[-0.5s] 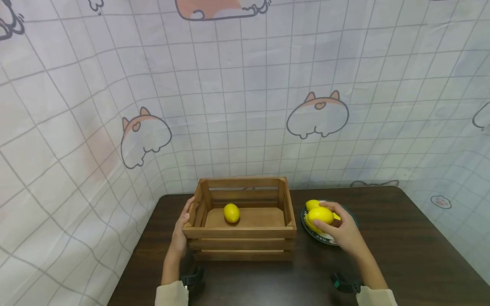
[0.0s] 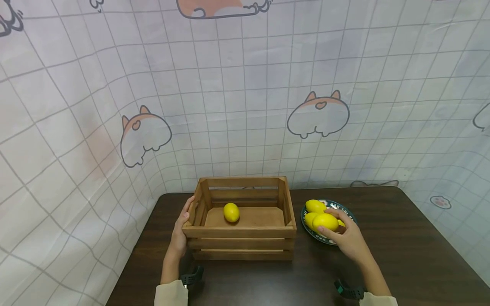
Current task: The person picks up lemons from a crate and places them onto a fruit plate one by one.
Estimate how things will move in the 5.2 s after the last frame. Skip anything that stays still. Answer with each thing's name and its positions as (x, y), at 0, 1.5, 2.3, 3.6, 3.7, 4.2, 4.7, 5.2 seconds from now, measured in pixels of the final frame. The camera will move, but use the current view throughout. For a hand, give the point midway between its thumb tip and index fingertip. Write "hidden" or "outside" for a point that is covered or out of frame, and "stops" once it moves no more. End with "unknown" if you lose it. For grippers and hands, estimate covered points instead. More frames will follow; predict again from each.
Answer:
yellow lemon: (325, 224) (327, 231) (327, 231) (334, 229) (334, 229) (333, 230) (332, 231) (329, 231)
right hand: (318, 216) (319, 224) (318, 225) (329, 226) (330, 226) (331, 225) (329, 223) (321, 218)

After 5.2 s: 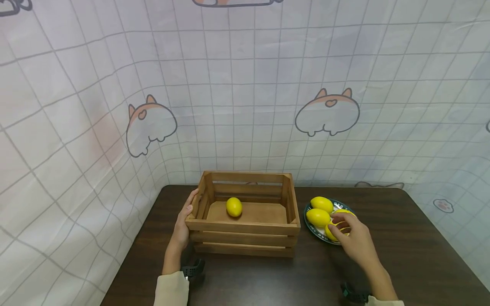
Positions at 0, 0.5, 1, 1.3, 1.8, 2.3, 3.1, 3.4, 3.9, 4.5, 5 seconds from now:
right hand: (326, 218) (308, 204) (281, 196) (262, 198) (242, 204) (230, 197) (232, 193) (233, 195) (231, 198) (230, 203) (231, 208)

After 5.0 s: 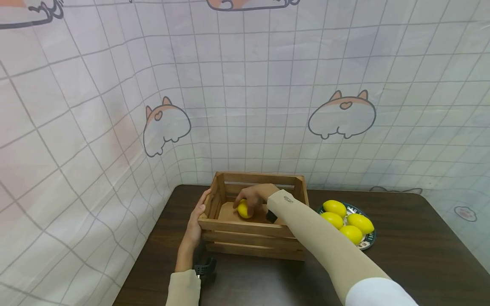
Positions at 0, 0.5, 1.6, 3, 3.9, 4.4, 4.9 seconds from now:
yellow lemon: (245, 209) (249, 211) (249, 202) (259, 192) (274, 197) (284, 197) (293, 201)
right hand: (242, 209) (245, 213) (246, 204) (253, 193) (266, 197) (277, 197) (285, 200)

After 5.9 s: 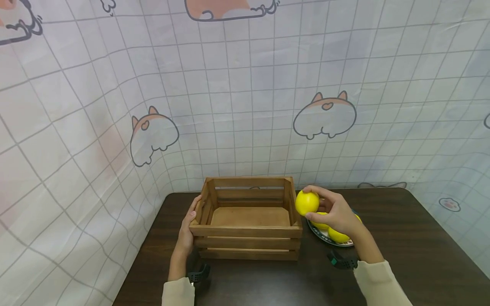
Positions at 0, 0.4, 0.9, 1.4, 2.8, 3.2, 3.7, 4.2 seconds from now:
yellow lemon: (307, 203) (318, 208) (330, 217) (341, 219) (364, 227) (361, 227) stops
right hand: (302, 201) (312, 206) (324, 213) (334, 215) (353, 221) (353, 220) stops

